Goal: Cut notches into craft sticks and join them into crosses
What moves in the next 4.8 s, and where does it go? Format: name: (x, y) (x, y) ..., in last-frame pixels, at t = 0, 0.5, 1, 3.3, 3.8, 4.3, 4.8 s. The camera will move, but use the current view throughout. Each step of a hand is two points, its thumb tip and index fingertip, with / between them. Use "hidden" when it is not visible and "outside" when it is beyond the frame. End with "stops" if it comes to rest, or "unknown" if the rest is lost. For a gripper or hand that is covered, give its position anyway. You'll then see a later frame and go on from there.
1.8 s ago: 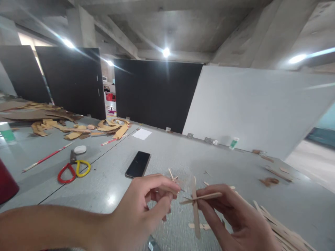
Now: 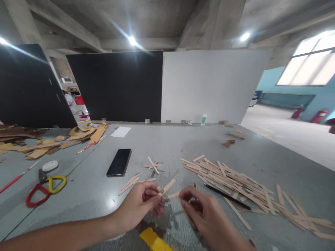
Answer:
craft stick cross: (163, 193) (160, 203) (159, 188) (133, 160) stops
gold pen: (195, 187) (195, 187) (195, 187) (195, 187) (195, 187) (200, 204) (217, 208)
black pencil: (228, 197) (228, 197) (228, 197) (228, 197) (228, 197) (228, 197) (218, 191)
notched craft stick: (174, 195) (178, 194) (174, 199) (173, 222) stops
notched craft stick: (129, 185) (129, 185) (129, 185) (156, 194) (163, 202) (154, 203) (154, 203)
notched craft stick: (129, 182) (129, 182) (129, 182) hidden hidden (145, 194) (147, 192)
left hand: (168, 197)/(163, 199) (156, 198)/(159, 201) (153, 187)/(157, 191) (145, 193)/(146, 195) (150, 197)/(150, 202) (146, 188)/(145, 192) (148, 189)/(146, 195)
right hand: (180, 197)/(179, 203) (190, 191)/(182, 193) (188, 203)/(181, 209) unknown

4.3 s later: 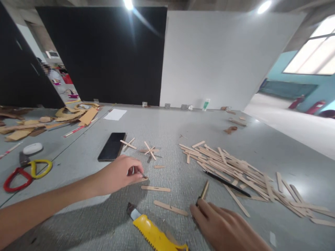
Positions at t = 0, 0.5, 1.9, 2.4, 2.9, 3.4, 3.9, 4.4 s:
gold pen: (203, 194) (220, 197) stops
black pencil: (228, 184) (219, 178) hidden hidden (264, 179) stops
notched craft stick: (141, 180) (144, 178) hidden hidden (132, 182) (137, 177) (133, 175) (133, 175)
short craft stick piece: hidden hidden hidden (168, 192) (163, 190) (169, 186) stops
short craft stick piece: hidden hidden hidden hidden hidden hidden (124, 155) (116, 149)
left hand: (142, 175)/(141, 178) (145, 175)/(143, 181) (185, 192)/(194, 186) (147, 184)/(158, 185) (126, 163)/(133, 162) (133, 175)/(134, 179) (121, 156)/(124, 157) (118, 154)/(119, 153)
right hand: (216, 228)/(192, 218) (227, 175)/(223, 181) (240, 169)/(240, 162) (228, 168)/(232, 168) (177, 206)/(167, 190) (184, 198)/(173, 186) (184, 198)/(174, 187) (185, 199)/(177, 186)

